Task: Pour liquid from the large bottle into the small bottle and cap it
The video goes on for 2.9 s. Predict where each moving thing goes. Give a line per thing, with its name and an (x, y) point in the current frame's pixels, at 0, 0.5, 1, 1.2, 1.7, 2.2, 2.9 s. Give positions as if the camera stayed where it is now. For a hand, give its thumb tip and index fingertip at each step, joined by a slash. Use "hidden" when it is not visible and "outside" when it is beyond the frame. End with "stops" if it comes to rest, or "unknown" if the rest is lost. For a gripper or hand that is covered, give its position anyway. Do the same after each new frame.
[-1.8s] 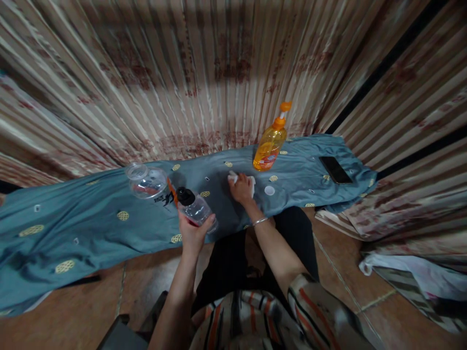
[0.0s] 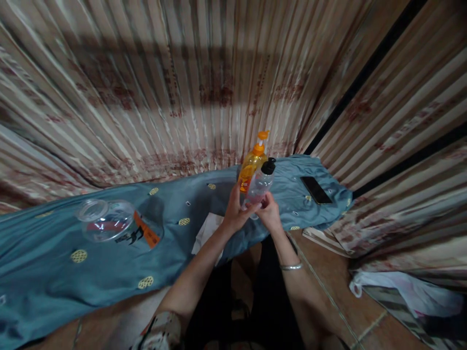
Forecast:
large clear bottle with orange label: (118, 224) (118, 224) (118, 224) (118, 224) (118, 224) (142, 224) (165, 246)
white bottle cap: hidden hidden hidden (256, 213) (245, 221) (175, 208) (192, 229)
right hand: (246, 203)/(254, 191) (248, 197)/(261, 193) (249, 200)/(266, 194) (248, 211)/(260, 204) (238, 222)/(242, 216) (164, 220)/(167, 198) (190, 242)/(181, 226)

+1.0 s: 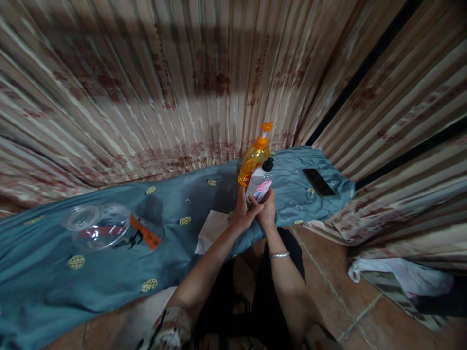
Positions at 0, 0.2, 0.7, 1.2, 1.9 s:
large clear bottle with orange label: (113, 227) (113, 227) (113, 227) (140, 227) (167, 248)
white bottle cap: hidden (258, 208) (248, 217) (174, 208) (194, 230)
left hand: (264, 207)/(247, 186) (235, 230)/(223, 208) (146, 270)/(121, 258) (166, 236)/(140, 223) (165, 260)/(151, 237)
right hand: (250, 195)/(267, 188) (250, 206)/(262, 198) (241, 219)/(244, 212) (163, 223)/(165, 198) (194, 245)/(183, 228)

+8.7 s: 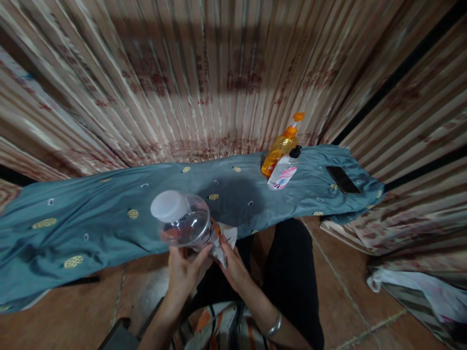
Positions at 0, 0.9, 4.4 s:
large clear bottle with orange label: (196, 227) (194, 239) (152, 191)
white paper tissue: (228, 236) (216, 231) (204, 223)
white bottle cap: (169, 206) (171, 207) (130, 171)
left hand: (210, 243)/(189, 231) (224, 263)/(216, 241) (178, 207)/(158, 205)
right hand: (222, 234)/(209, 231) (201, 252)/(186, 232) (211, 230)/(199, 221)

